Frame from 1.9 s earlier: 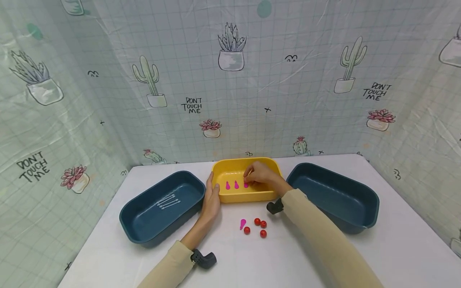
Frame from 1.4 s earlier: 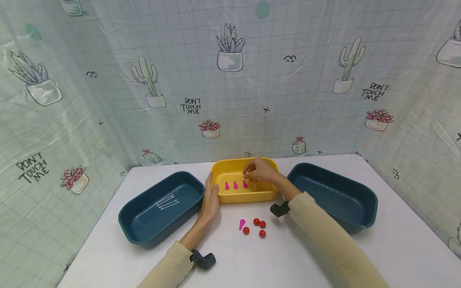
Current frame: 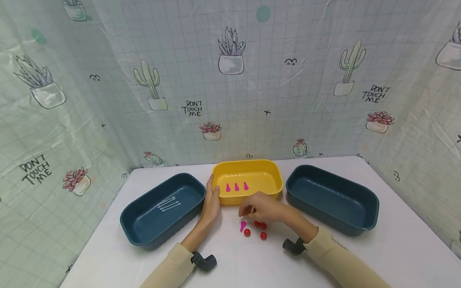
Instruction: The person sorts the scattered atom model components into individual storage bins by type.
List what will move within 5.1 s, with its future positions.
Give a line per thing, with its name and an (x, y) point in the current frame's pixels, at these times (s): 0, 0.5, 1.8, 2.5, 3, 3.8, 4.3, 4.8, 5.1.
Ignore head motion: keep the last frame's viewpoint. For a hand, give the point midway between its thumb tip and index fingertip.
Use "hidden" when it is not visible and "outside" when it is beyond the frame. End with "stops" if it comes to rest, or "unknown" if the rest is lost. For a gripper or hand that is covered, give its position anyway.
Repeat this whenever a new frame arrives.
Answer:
pink model connector: (243, 226) (243, 226) (242, 223) (240, 208) (243, 189) (254, 172) (254, 173) (254, 183) (254, 185)
right hand: (241, 219) (240, 223) (239, 224) (236, 210) (240, 191) (249, 169) (250, 169) (251, 179) (251, 181)

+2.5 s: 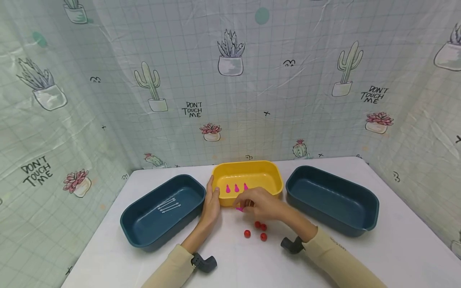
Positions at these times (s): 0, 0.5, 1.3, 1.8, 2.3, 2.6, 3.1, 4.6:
pink model connector: (241, 209) (243, 189) (254, 173) (254, 174) (254, 184) stops
right hand: (237, 210) (241, 191) (249, 169) (250, 170) (252, 180) (251, 182) (252, 185) (251, 177)

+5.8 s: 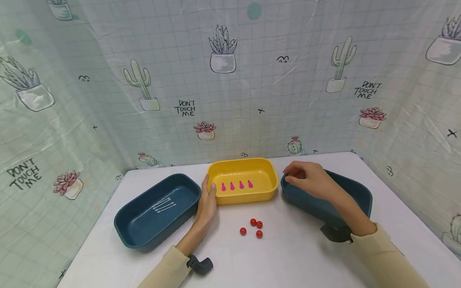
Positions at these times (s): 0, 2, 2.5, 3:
left hand: (208, 180) (244, 228) (246, 233) (246, 228)
right hand: (284, 178) (344, 176) stops

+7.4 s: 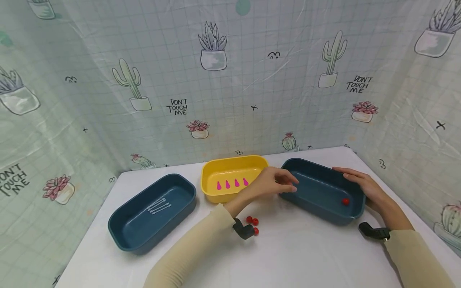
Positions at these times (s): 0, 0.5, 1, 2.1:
left hand: (296, 187) (262, 195) (249, 210) (249, 222)

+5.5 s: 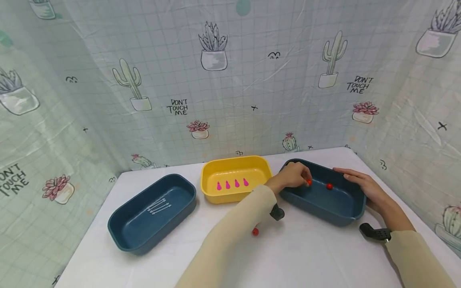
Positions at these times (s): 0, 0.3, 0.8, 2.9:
red atom ball: (309, 182) (309, 187) (312, 188) (318, 184)
left hand: (309, 183) (310, 187) (311, 189) (259, 197)

